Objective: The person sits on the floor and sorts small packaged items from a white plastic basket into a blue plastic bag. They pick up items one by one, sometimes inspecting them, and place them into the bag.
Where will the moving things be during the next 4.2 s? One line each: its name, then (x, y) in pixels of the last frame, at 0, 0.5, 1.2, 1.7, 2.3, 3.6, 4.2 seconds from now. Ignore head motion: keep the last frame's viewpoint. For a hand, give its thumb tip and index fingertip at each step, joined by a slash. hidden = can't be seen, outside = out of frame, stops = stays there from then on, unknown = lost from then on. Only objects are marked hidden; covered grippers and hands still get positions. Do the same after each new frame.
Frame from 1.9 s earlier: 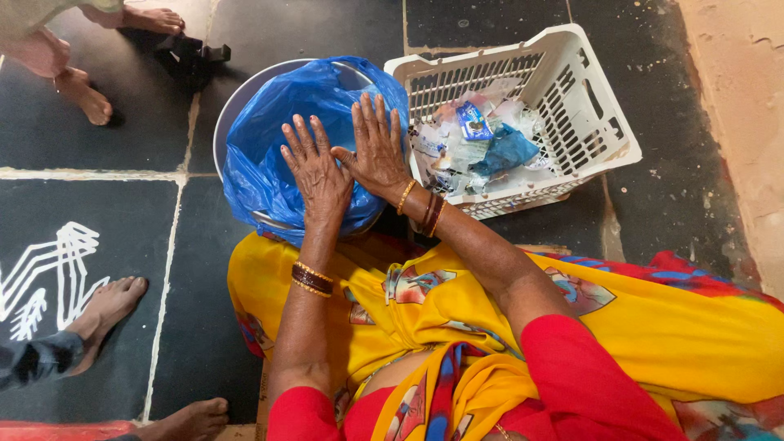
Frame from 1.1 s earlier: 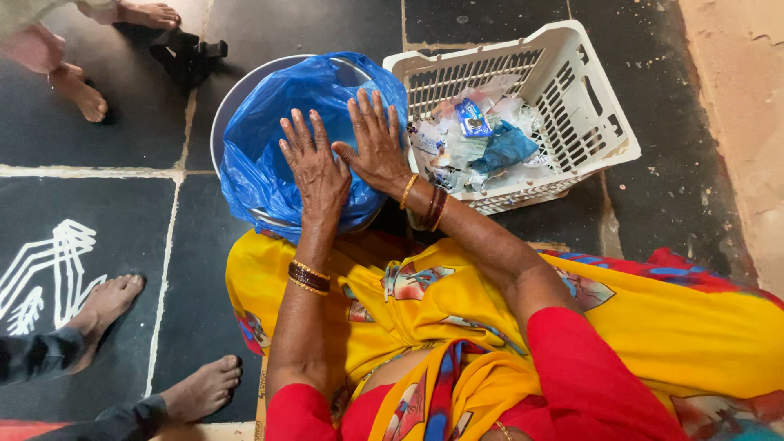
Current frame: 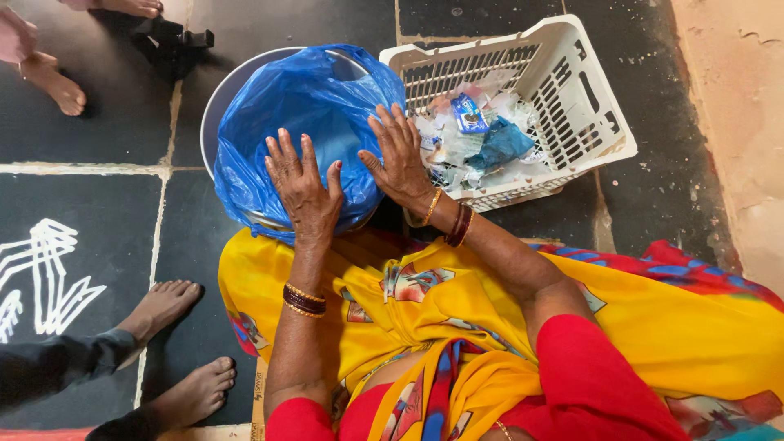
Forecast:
white printed plastic wrapper: (429, 132) (429, 132) (422, 134) (418, 135) (421, 131) (348, 103) (330, 110)
left hand: (337, 164)/(304, 136) (338, 160)/(311, 135) (340, 150)/(317, 128) (337, 155)/(315, 137) (337, 157)/(316, 139) (331, 134)/(325, 131) (325, 134)/(317, 125)
right hand: (360, 151)/(372, 113) (446, 104)/(453, 107) (425, 133)/(422, 125) (430, 145)/(430, 145) (424, 136)/(428, 134) (375, 137)/(372, 104) (367, 135)/(364, 131)

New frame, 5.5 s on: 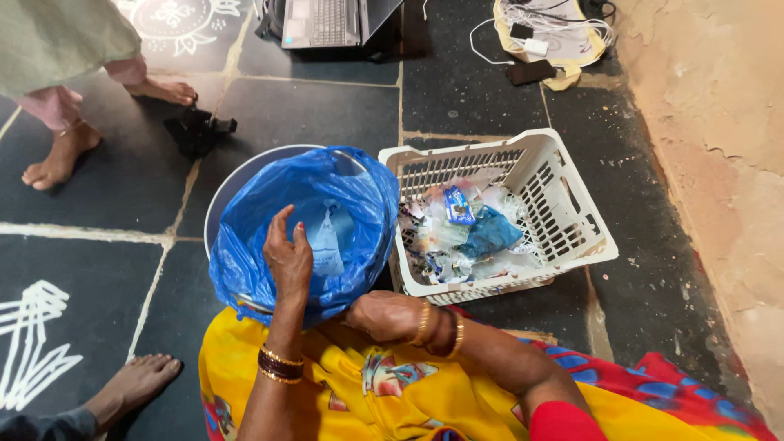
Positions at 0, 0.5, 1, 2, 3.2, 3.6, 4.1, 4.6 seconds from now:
translucent white plastic pouch: hidden hidden hidden hidden (433, 149) (421, 161) stops
silver and blue foil wrapper: hidden hidden hidden hidden (418, 197) (396, 224) (376, 232) (314, 229)
left hand: (299, 226)/(291, 207) (307, 222)/(303, 207) (309, 217)/(305, 204) (316, 215)/(311, 206) (322, 215)/(315, 206) (375, 222)/(364, 190) (364, 235)/(364, 234) (298, 219)/(284, 208)
right hand: (363, 328)/(364, 325) (355, 231)/(351, 226) (413, 186)/(410, 182) (418, 261)/(415, 255) (449, 159)/(438, 168) (444, 175)/(429, 184) stops

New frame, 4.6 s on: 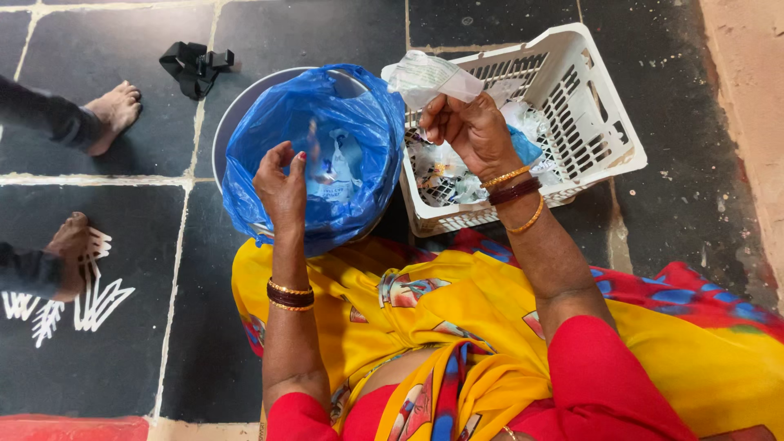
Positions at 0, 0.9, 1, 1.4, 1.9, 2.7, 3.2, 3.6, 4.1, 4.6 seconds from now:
translucent white plastic pouch: (432, 80) (348, 143) (321, 135) (303, 140) (308, 141) (311, 143) (313, 144) (308, 139) (308, 136) (313, 143)
left hand: (303, 155)/(287, 144) (335, 149)/(330, 153) (311, 144)/(309, 145) (294, 157)/(290, 145) (294, 158)/(278, 130) (294, 160)/(280, 129) (295, 168)/(298, 139) (319, 157)/(298, 142) (314, 166)/(298, 136) (319, 162)/(303, 146)
right hand: (456, 96)/(438, 110) (395, 146)/(393, 162) (403, 136)/(400, 151) (427, 115)/(426, 129) (447, 175)/(430, 160) (443, 163)/(440, 154) (450, 204)/(443, 188) (451, 209)/(447, 195) (457, 208)/(449, 195) (459, 205)/(457, 202)

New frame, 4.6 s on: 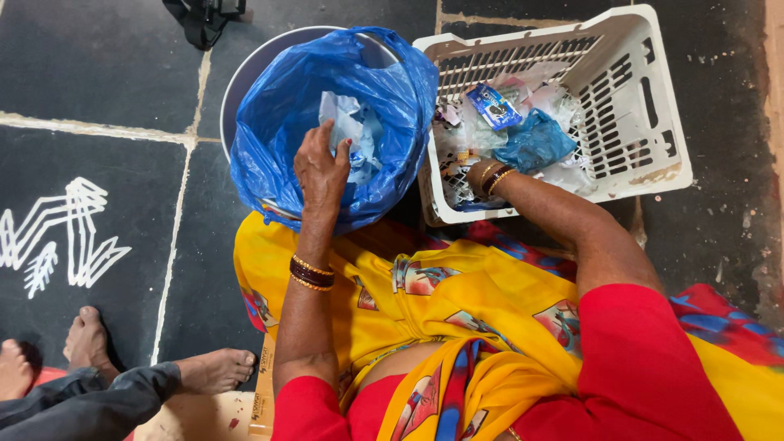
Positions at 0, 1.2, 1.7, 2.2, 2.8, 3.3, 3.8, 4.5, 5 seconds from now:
yellow-green sachet: hidden hidden (485, 86) (372, 95) (346, 141) (349, 140) (354, 141) (341, 153) (341, 153)
small clear plastic scrap: hidden hidden (476, 108) (376, 140) (408, 79) (366, 154) (366, 154) (366, 154) hidden
left hand: (346, 141)/(330, 122) (337, 142)/(344, 129) (361, 142)/(349, 125) (373, 163)/(370, 125) (334, 136)/(334, 125) (333, 136)/(328, 117) (346, 147)/(340, 133) (355, 245)/(335, 226) (351, 235)/(333, 220)
right hand: (481, 189)/(479, 186) (476, 160)/(476, 159) (499, 76)/(504, 74) (386, 132)/(382, 126) (425, 83)/(431, 78) (411, 106)/(404, 94) (413, 150)/(414, 140) (463, 248)/(471, 196) (467, 224)/(457, 208)

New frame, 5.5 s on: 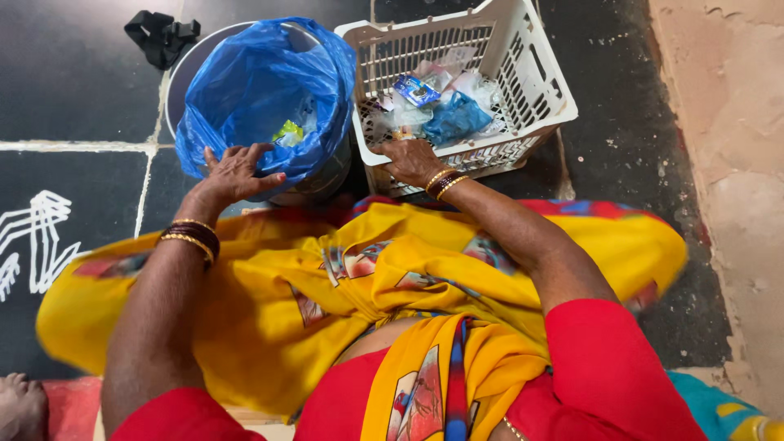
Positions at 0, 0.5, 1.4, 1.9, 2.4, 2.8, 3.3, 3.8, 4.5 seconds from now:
crumpled pinkish-white paper scrap: hidden hidden hidden hidden hidden hidden (385, 84) (350, 35) (235, 32)
left hand: (286, 178)/(272, 149) (275, 177)/(260, 133) (321, 158)/(340, 117) (342, 81)/(344, 52) (340, 98)/(339, 68) (315, 69)/(308, 70) (314, 82)/(311, 81) (344, 82)/(345, 43) (252, 54)/(253, 44)
right hand: (384, 167)/(372, 151) (395, 162)/(393, 151) (392, 149)/(398, 141) (402, 101)/(394, 91) (401, 123)/(402, 120) (376, 130)/(367, 109) (392, 99)/(396, 96) (363, 68)/(362, 59) (328, 43)/(320, 24)

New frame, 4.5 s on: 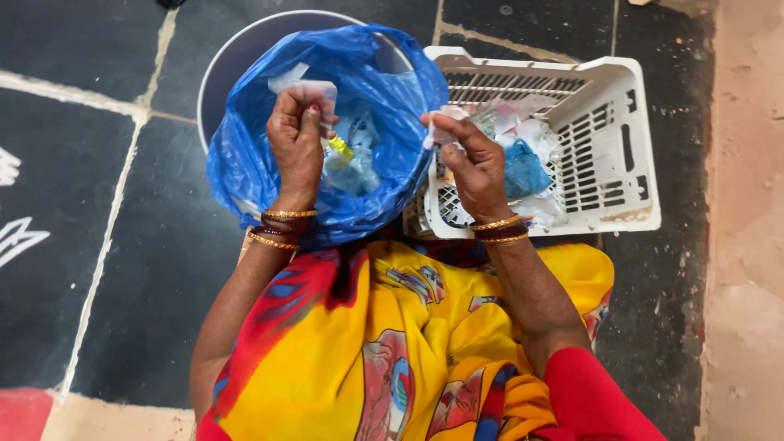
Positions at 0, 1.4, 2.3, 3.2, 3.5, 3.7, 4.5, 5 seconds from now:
crumpled pinkish-white paper scrap: (309, 96) (384, 150) (371, 129) stops
orange and white wrapper: (445, 176) (445, 176) (445, 176) hidden hidden hidden (465, 141) (357, 156)
left hand: (314, 105)/(319, 96) (363, 153)/(372, 140) (356, 141)/(344, 142) (347, 140)/(355, 124) (351, 141)/(355, 130) (351, 141)/(355, 133) (358, 141)/(360, 133) (378, 159)/(375, 144)
right hand: (442, 152)/(435, 120) (367, 162)/(362, 130) (450, 127)/(448, 105) (435, 190)/(425, 182) (429, 184)/(419, 180) (429, 185)/(424, 181) (461, 153)/(463, 157) (373, 169)/(380, 162)

